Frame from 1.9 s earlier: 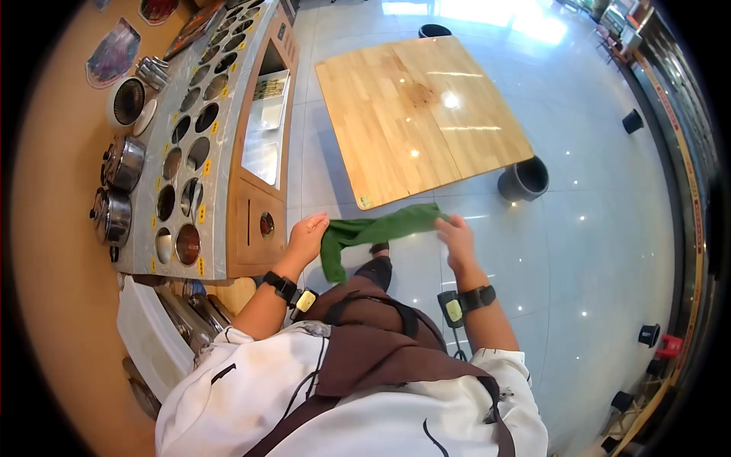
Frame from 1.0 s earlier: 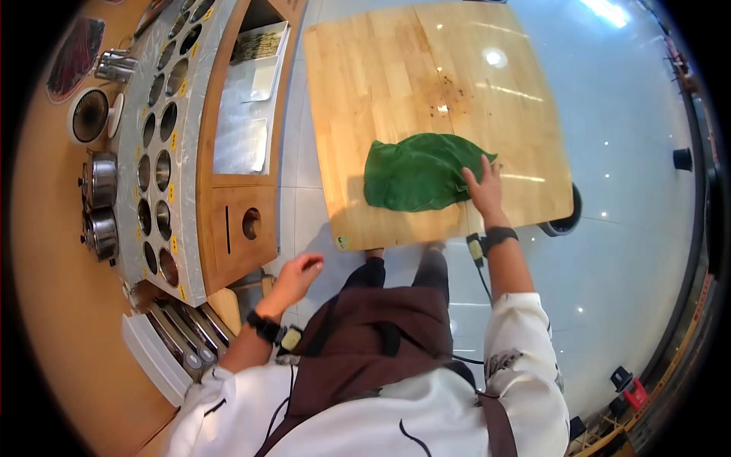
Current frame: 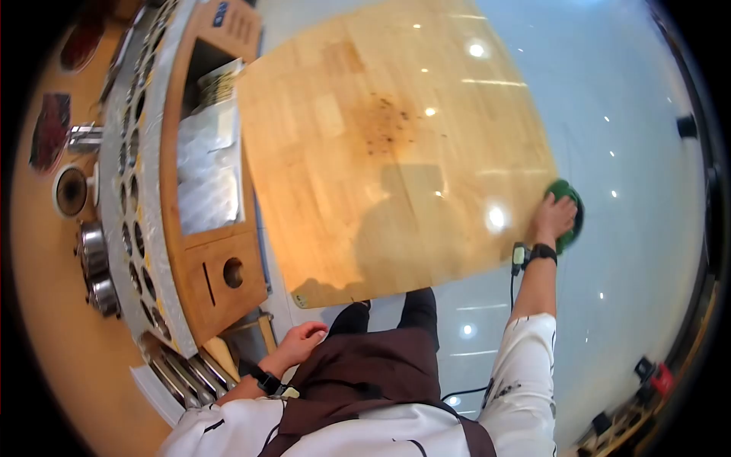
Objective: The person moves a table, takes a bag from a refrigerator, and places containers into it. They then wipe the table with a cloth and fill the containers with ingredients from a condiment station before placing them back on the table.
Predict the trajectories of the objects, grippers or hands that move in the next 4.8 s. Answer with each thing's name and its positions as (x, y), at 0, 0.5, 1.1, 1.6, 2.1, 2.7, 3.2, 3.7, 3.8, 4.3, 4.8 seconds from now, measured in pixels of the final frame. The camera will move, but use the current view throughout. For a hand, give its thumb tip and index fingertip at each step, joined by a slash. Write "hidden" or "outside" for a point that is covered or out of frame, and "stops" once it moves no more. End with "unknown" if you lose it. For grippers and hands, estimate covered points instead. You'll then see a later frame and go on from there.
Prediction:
green cloth: (563, 209) (308, 164) (321, 110) (546, 174) (289, 71) (303, 26) (512, 36) (401, 129) (369, 159) (243, 294) (186, 282)
left hand: (323, 332)/(326, 326) (278, 321)/(283, 316) (271, 297)/(269, 287) (303, 195)/(275, 172) (308, 175)/(272, 161) (312, 178)/(275, 157) (314, 180)/(279, 161) unknown
right hand: (551, 191)/(568, 193) (304, 194)/(293, 175) (326, 130)/(322, 112) (529, 165)/(550, 164) (287, 96)/(283, 78) (308, 38)/(305, 27) (500, 52)/(504, 55) unknown

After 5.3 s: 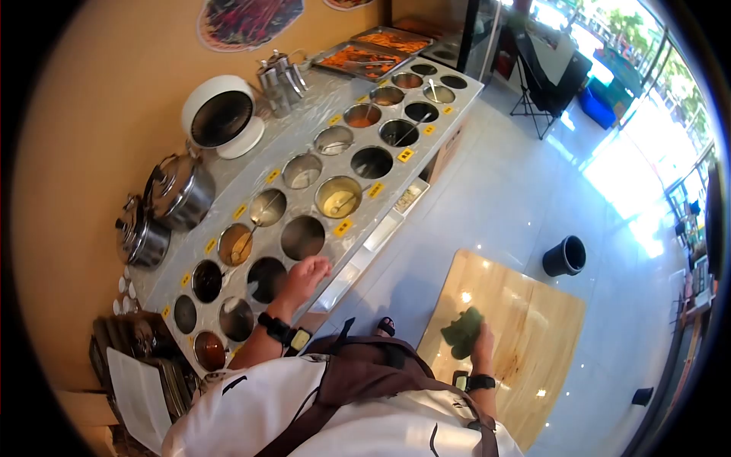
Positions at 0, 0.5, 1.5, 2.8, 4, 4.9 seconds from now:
green cloth: (463, 331) (493, 249) (549, 156) (500, 91) (480, 101) (479, 103)
steel container of pale sauce with spoon: (439, 94) (439, 94) (439, 94) (481, 87) (465, 97) (459, 103)
left hand: (323, 265)/(327, 260) (377, 123)/(377, 124) (432, 91)/(425, 91) (469, 74)/(468, 73) (453, 89)/(452, 86) (451, 96)/(448, 94)
right hand: (485, 317)/(472, 319) (514, 249)/(508, 239) (561, 153)/(552, 153) (497, 85)/(496, 89) (481, 97)/(481, 102) (479, 102)/(477, 104)

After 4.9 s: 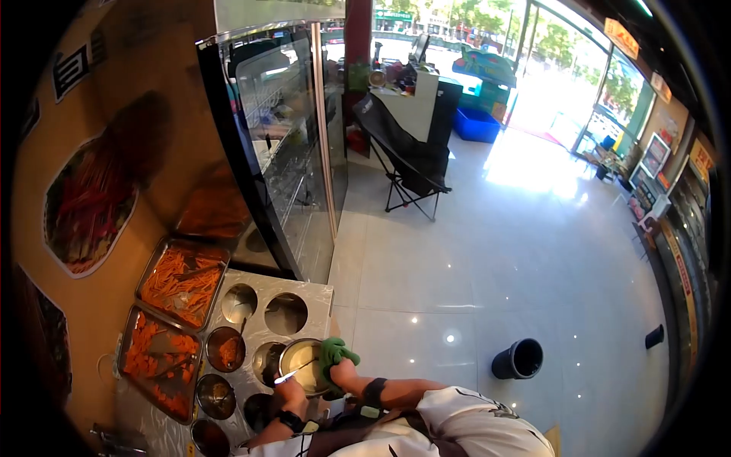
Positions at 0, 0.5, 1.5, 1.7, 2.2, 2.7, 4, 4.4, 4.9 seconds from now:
green cloth: (335, 359) (314, 344) (314, 348) (328, 351) (313, 348) (331, 357) (311, 346) (324, 352) (402, 361)
steel container of pale sauce with spoon: (306, 367) (313, 370) (310, 374) (307, 369) (306, 372) (307, 366) (297, 368) (300, 360) (387, 347)
left hand: (288, 368)/(284, 363) (295, 360)/(294, 349) (292, 362)/(292, 350) (290, 369)/(284, 360) (289, 353)/(291, 348) (289, 371)/(279, 365) (278, 356)/(281, 345) (283, 367)/(277, 353) (364, 350)/(363, 335)
right hand: (333, 361)/(332, 357) (324, 353)/(322, 352) (322, 355)/(321, 354) (329, 367)/(326, 360) (317, 351)/(317, 350) (330, 368)/(328, 363) (315, 352)/(314, 350) (322, 364)/(324, 365) (399, 362)/(395, 363)

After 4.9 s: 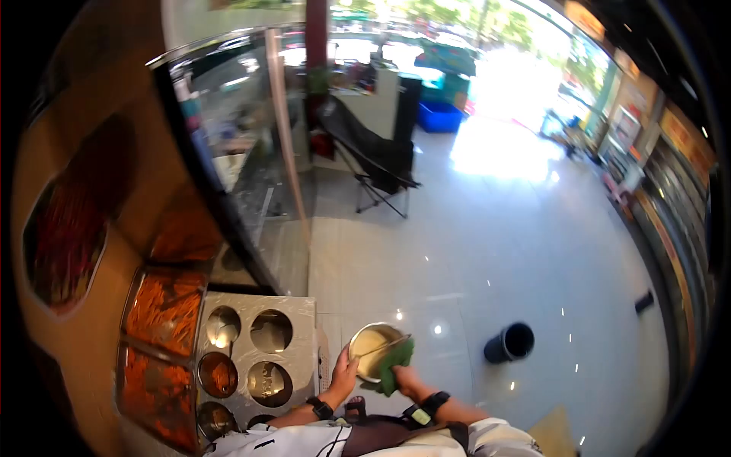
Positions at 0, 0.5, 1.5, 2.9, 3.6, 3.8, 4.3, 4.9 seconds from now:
green cloth: (394, 363) (519, 430) (533, 448) outside outside outside (469, 455) (478, 427)
steel container of pale sauce with spoon: (377, 352) (521, 413) (553, 434) (560, 431) (560, 431) (560, 431) (560, 431) hidden
left hand: (354, 359)/(351, 344) (438, 368)/(439, 369) (498, 389)/(496, 387) (517, 409)/(514, 409) unknown
right hand: (391, 365)/(388, 366) (521, 427)/(516, 426) (547, 445)/(540, 442) outside outside outside outside/(474, 454) (476, 428)/(475, 431)

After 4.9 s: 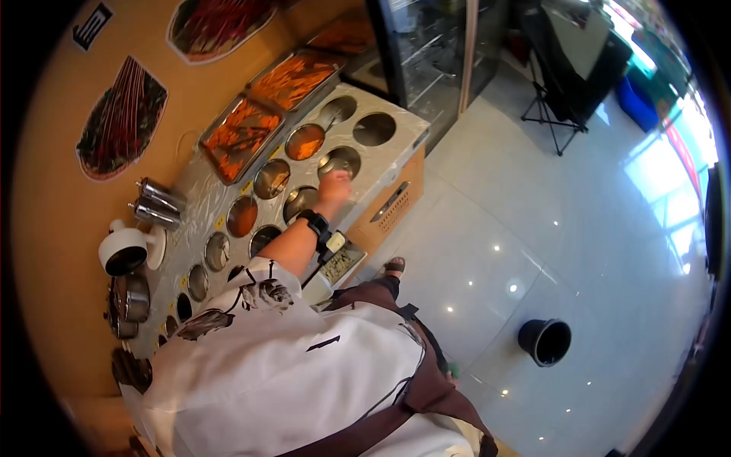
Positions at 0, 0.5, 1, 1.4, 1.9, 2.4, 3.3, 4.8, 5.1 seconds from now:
green cloth: (452, 370) (458, 291) (471, 233) (465, 164) (429, 129) (381, 124) (394, 140) (395, 143) (388, 161)
steel container of chopped orange pieces with spoon: (305, 142) (305, 142) (304, 139) (297, 127) (344, 130) (365, 144) (363, 140) (367, 134) (366, 127)
left hand: (348, 175)/(347, 171) (299, 150)/(292, 157) (296, 151)/(291, 157) (290, 139)/(285, 144) (323, 142)/(319, 142) (346, 139)/(344, 133) (345, 145)/(341, 142) (358, 136)/(358, 128) (353, 142)/(352, 139)
right hand: (450, 368)/(447, 372) (465, 298)/(470, 306) (480, 227)/(481, 238) (482, 147)/(472, 154) (442, 118)/(434, 114) (378, 128)/(373, 117) (386, 143)/(389, 142) stops

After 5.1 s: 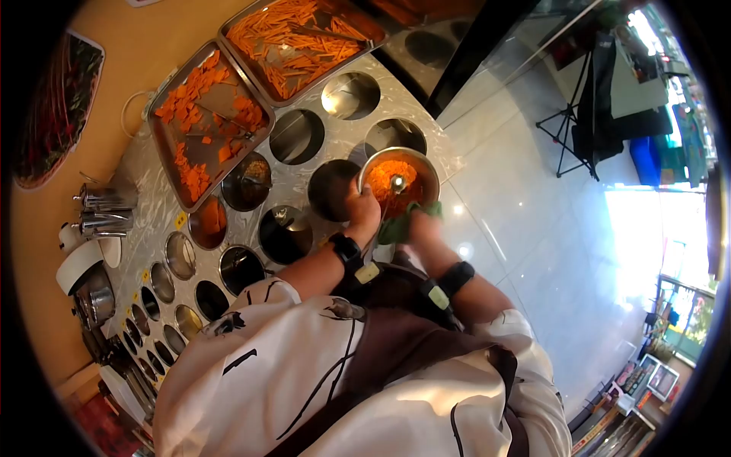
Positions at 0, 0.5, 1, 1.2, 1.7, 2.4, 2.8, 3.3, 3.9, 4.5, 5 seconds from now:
green cloth: (409, 224) (421, 229) (437, 268) (452, 313) (422, 387) (382, 421) (399, 417) (441, 376) (441, 348) (473, 317) (465, 282)
steel container of chopped orange pieces with spoon: (399, 185) (403, 199) (435, 192) (482, 237) (467, 405) (403, 441) (406, 452) hidden hidden hidden hidden
steel container of yellow beans with spoon: (247, 182) (247, 182) (247, 182) (247, 182) (247, 182) (247, 182) (247, 182) (247, 182) (245, 178) (231, 180) (355, 234)
left hand: (368, 179)/(367, 169) (381, 192)/(383, 203) (405, 196)/(413, 200) (439, 225)/(444, 231) (452, 365)/(445, 359) (453, 356)/(448, 349) (409, 326)/(407, 319) (239, 209)/(236, 218) (234, 193)/(234, 199) (224, 199)/(224, 196) (322, 213)/(318, 206)
right hand: (414, 203)/(413, 201) (423, 211)/(421, 208) (446, 275)/(437, 268) (471, 310)/(457, 301) (443, 388)/(435, 382) (391, 431)/(391, 426) (413, 425)/(411, 421) (457, 378)/(454, 372) (463, 344)/(451, 337) (490, 311)/(478, 304) (482, 272)/(468, 262)

